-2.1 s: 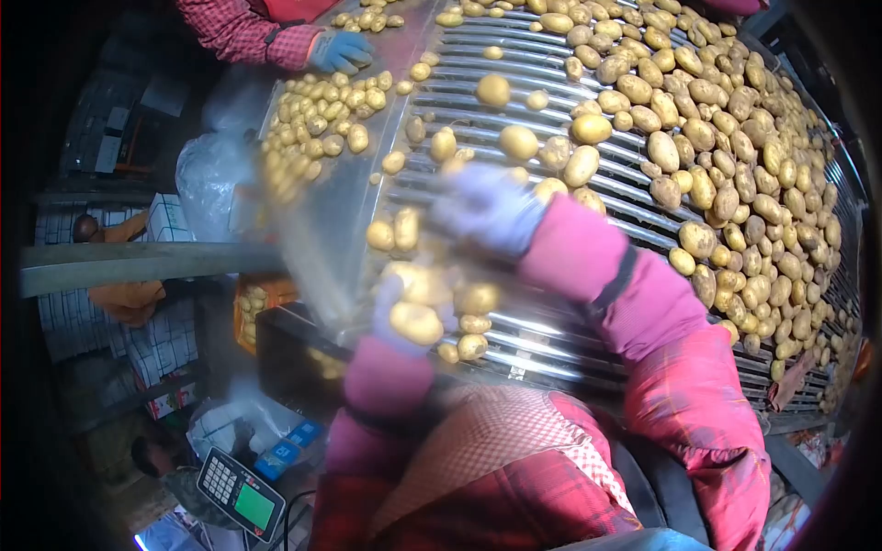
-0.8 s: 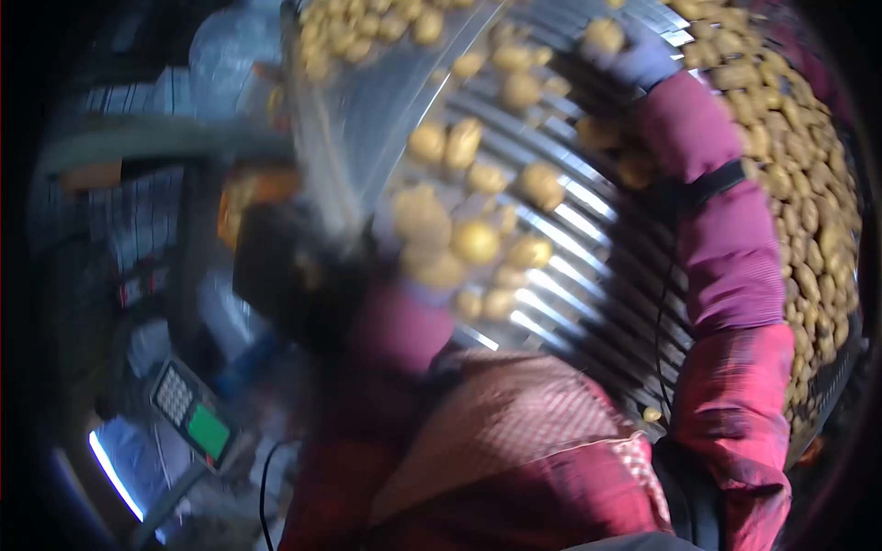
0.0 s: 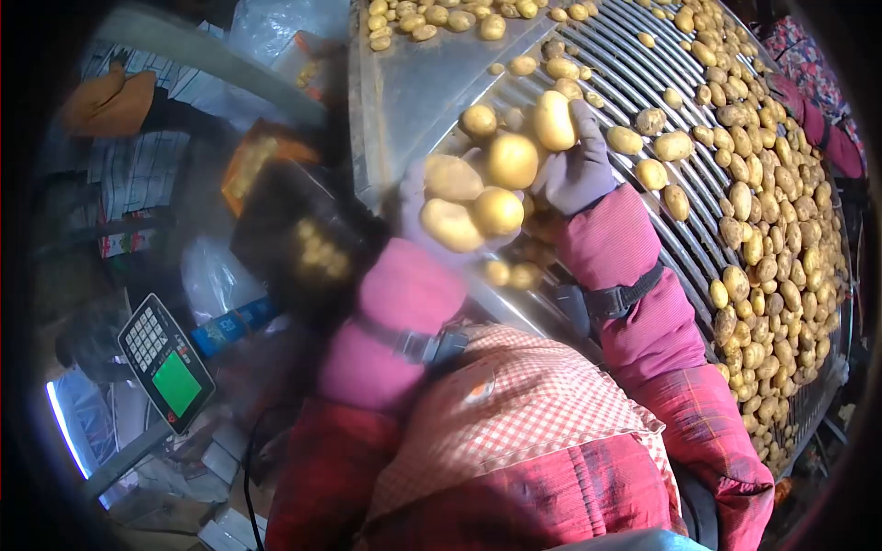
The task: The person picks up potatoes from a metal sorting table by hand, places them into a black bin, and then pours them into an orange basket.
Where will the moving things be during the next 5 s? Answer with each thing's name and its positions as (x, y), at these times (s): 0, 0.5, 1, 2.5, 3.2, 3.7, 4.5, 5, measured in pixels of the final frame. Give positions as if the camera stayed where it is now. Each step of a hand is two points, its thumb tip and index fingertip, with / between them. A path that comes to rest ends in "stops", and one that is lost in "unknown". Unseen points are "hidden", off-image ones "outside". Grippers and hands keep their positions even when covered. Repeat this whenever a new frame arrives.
handful of yellow potatoes: (477, 193) (317, 229) (238, 259) (244, 162) (246, 152) (231, 167) (231, 167) hidden
oval yellow potato: (554, 121) (396, 126) (289, 140) (323, 104) (326, 104) (320, 102) hidden hidden
left hand: (410, 159)/(482, 151) (288, 204)/(351, 176) (223, 261)/(249, 223) (261, 157)/(243, 158) (258, 140)/(251, 138) (271, 113)/(288, 115) (211, 214)/(223, 223) (210, 160)/(222, 151)
right hand: (596, 106)/(549, 96) (410, 102)/(381, 114) (279, 152)/(286, 129) (324, 116)/(321, 94) (329, 115)/(323, 91) (320, 112)/(316, 86) (313, 95)/(313, 89) (318, 90)/(326, 82)

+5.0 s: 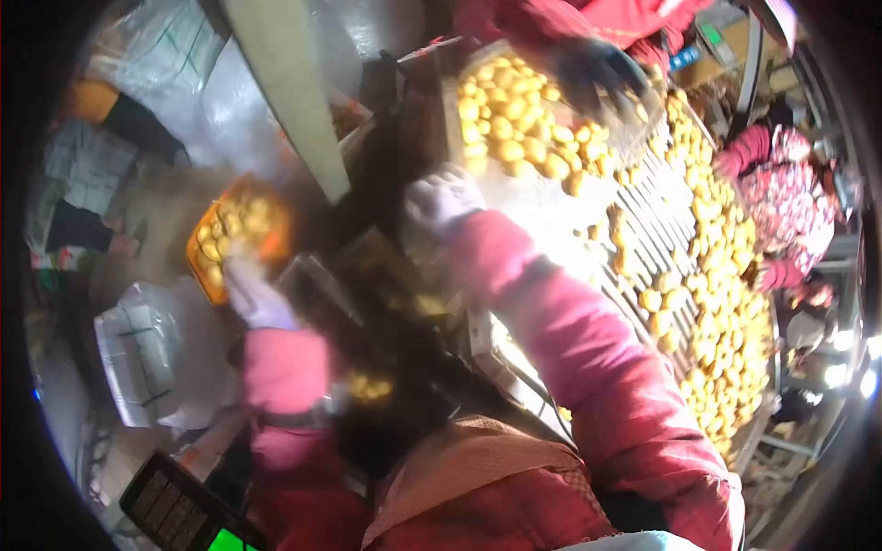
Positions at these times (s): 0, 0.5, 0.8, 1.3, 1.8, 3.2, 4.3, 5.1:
left hand: (228, 254)/(236, 236) (550, 338)/(552, 314) (546, 333)/(533, 308) (543, 330)/(527, 310) (537, 326)/(522, 309) (565, 306)/(578, 269) (600, 319)/(618, 305) (621, 327)/(637, 325)
right hand: (409, 205)/(414, 194) (657, 281)/(664, 271) (663, 318)/(674, 306) (652, 325)/(654, 307) (661, 300)/(659, 281) (705, 360)/(698, 340) (625, 364)/(628, 339) (663, 303)/(671, 290)

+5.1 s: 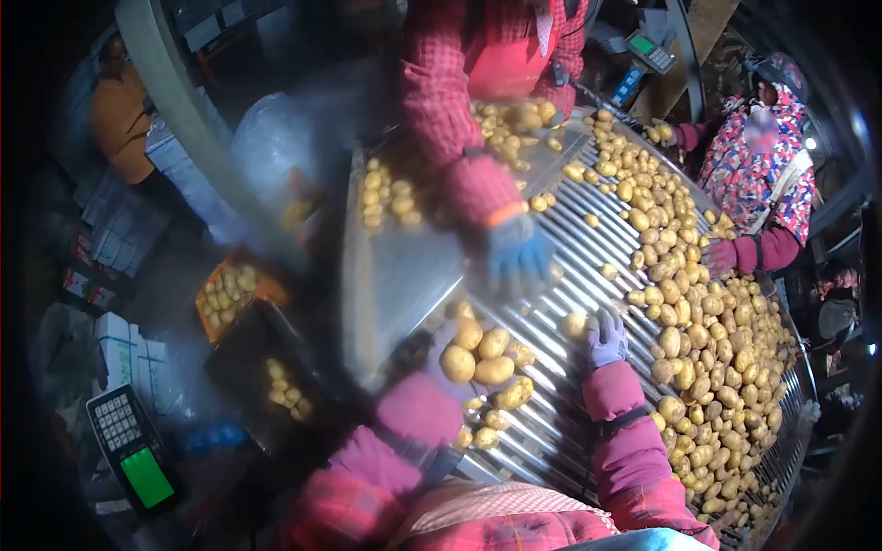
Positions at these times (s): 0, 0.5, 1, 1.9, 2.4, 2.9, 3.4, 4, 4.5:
handful of yellow potatoes: (477, 353) (500, 377) (493, 372) (323, 383) (323, 383) (323, 383) hidden hidden hidden
long smooth yellow potato: (576, 325) (576, 325) (576, 325) (576, 325) (576, 325) (576, 325) (570, 306) (506, 266) (506, 266)
large blemished yellow potato: (513, 393) (513, 393) (513, 393) (513, 393) (513, 393) (514, 384) (517, 340) (490, 329) (490, 329)
brownish potato: (518, 354) (518, 354) (518, 354) (518, 354) (518, 354) (518, 354) (529, 314) (501, 303) (501, 303)
cluster of small potatoes: (460, 376) (460, 376) (460, 376) (460, 376) (460, 376) (469, 372) (468, 309) (455, 313) (464, 297)
left hand: (450, 322)/(495, 328) (481, 340)/(520, 354) (447, 357)/(475, 346) (294, 318)/(312, 305) (441, 396)/(436, 362) (456, 403)/(463, 352) (450, 340)/(445, 314) (439, 381)/(437, 364) (444, 370)/(445, 343)
right hand: (590, 321)/(600, 307) (608, 309)/(616, 299) (626, 310)/(634, 298) (609, 302)/(620, 298) (608, 302)/(619, 296) (499, 443)/(487, 414) (553, 342)/(561, 318) (521, 327)/(532, 300) (600, 329)/(620, 317)

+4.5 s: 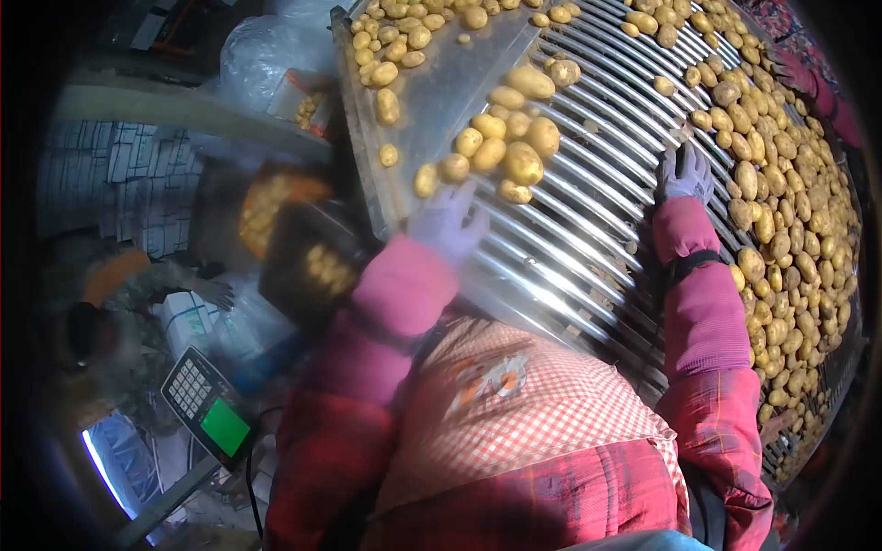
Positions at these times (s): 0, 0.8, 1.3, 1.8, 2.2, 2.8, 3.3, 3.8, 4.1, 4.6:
long smooth yellow potato: (531, 83) (531, 83) (542, 86) (497, 87) (454, 91) (379, 148) (398, 160) (416, 176) (428, 195) (435, 192)
large blemished yellow potato: (522, 163) (522, 163) (522, 163) (516, 139) (509, 117) (441, 141) (454, 159) (474, 168) (491, 167) (476, 195)
brownish potato: (543, 136) (543, 136) (543, 136) (548, 116) (549, 111) (551, 101) stops
left hand: (483, 216)/(478, 185) (552, 127)/(552, 99) (555, 117)/(548, 93) (553, 191)/(554, 164) (418, 74)/(483, 70) (335, 142)/(397, 113) (362, 146)/(420, 125) (381, 160)/(443, 140) (391, 177)/(463, 159) (400, 176)/(458, 161)
right hand: (665, 154)/(686, 142) (670, 149)/(687, 141) (672, 149)/(688, 142) (670, 153)/(686, 141) (672, 149)/(687, 142) (673, 148)/(689, 140) (672, 148)/(688, 142) (525, 180)/(518, 136) (512, 168)/(492, 156) (560, 84)/(562, 75)

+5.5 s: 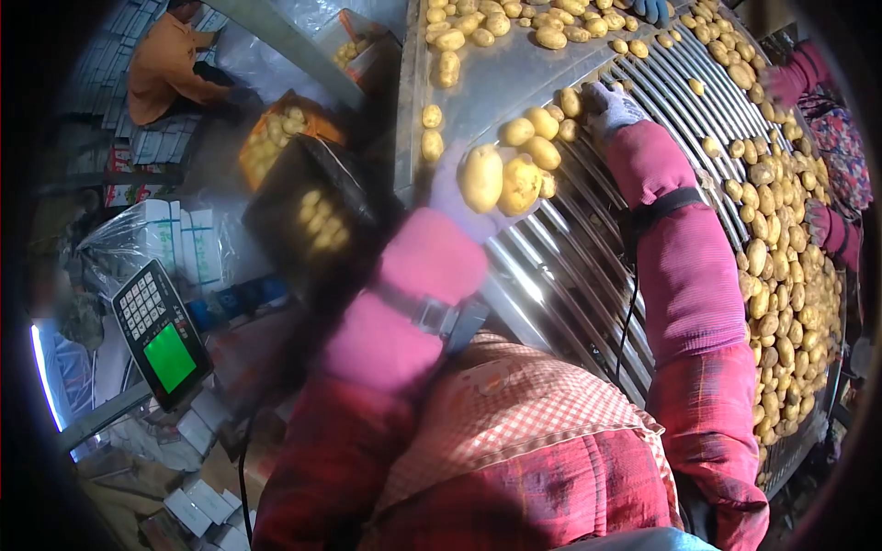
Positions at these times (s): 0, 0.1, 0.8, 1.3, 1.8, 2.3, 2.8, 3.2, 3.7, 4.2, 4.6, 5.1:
long smooth yellow potato: (481, 178) (480, 179) (476, 176) (603, 174) (638, 144) (607, 162) stops
large blemished yellow potato: (518, 186) (519, 187) (511, 193) (504, 198) (318, 221) (363, 101) hidden hidden hidden hidden hidden hidden
brownish potato: (591, 101) (593, 100) (539, 127) (484, 157) (326, 187) (374, 73) hidden hidden hidden hidden hidden hidden
elongated yellow potato: hidden hidden hidden hidden (448, 69) (448, 69) (448, 69) (452, 77) (496, 61) (553, 47) (523, 69) (467, 139)
large oval yellow potato: hidden hidden hidden hidden hidden hidden (559, 44) (559, 44) (559, 44) (559, 44) (544, 37) (498, 92)
left hand: (460, 137)/(524, 140) (469, 142)/(523, 143) (453, 148)/(486, 142) (446, 139)/(499, 135) (298, 184)/(326, 182) (337, 70)/(364, 66) (369, 54)/(400, 58) (463, 54)/(464, 39) (488, 44)/(498, 29) (552, 51)/(548, 28) (546, 33)/(543, 37) (491, 104)/(505, 102)
right hand: (591, 115)/(586, 93) (583, 114)/(581, 95) (465, 201)/(485, 140) (638, 159)/(597, 141) (614, 137)/(643, 126) (591, 160)/(622, 136) (591, 175)/(623, 143) stops

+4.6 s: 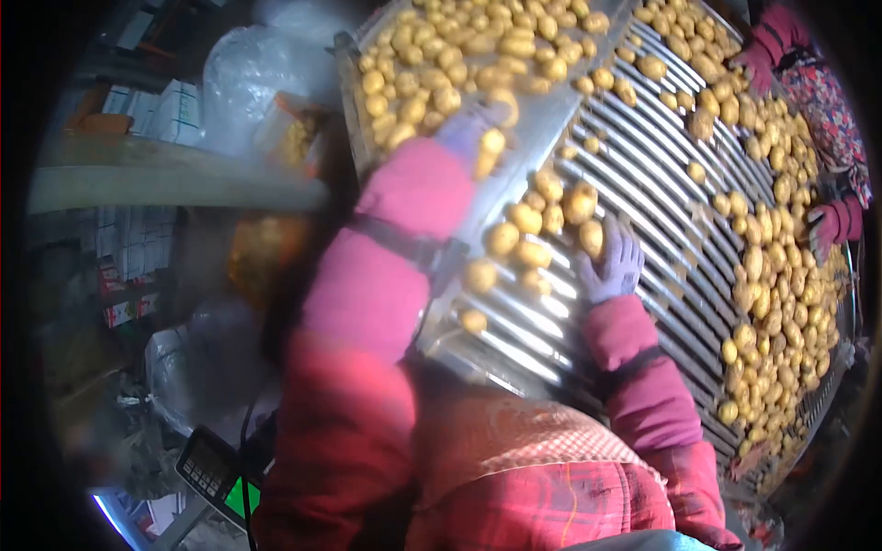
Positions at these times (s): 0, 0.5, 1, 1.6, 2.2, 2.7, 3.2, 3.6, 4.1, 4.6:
elongated yellow potato: (488, 152) (454, 269) (451, 314) (410, 320) (434, 342) (421, 355) (382, 359) (376, 365) (289, 359) (320, 370)
large oval yellow potato: (502, 106) (473, 214) (457, 261) (385, 269) (471, 246) (452, 273) (359, 304) (345, 297) (365, 227) (358, 223)
brown spotted potato: (579, 202) (579, 202) (573, 197) (412, 314) (446, 338) (420, 348) (365, 353) (351, 358) (258, 349) (290, 360)
left hand: (506, 118)/(501, 112) (473, 258)/(484, 236) (424, 279)/(463, 277) (346, 309)/(403, 276) (385, 310)/(445, 308) (373, 336)/(410, 311) (332, 354)/(350, 332) (310, 351)/(331, 331) (239, 368)/(241, 341) (278, 371)/(274, 352)
right hand: (581, 252)/(607, 215) (580, 252)/(608, 214) (574, 206)/(577, 169) (443, 312)/(435, 261) (481, 251)/(436, 252) (444, 321)/(436, 260) (362, 305)/(350, 270) (323, 334)/(314, 287) (356, 252)/(329, 226) (350, 249)/(329, 222)

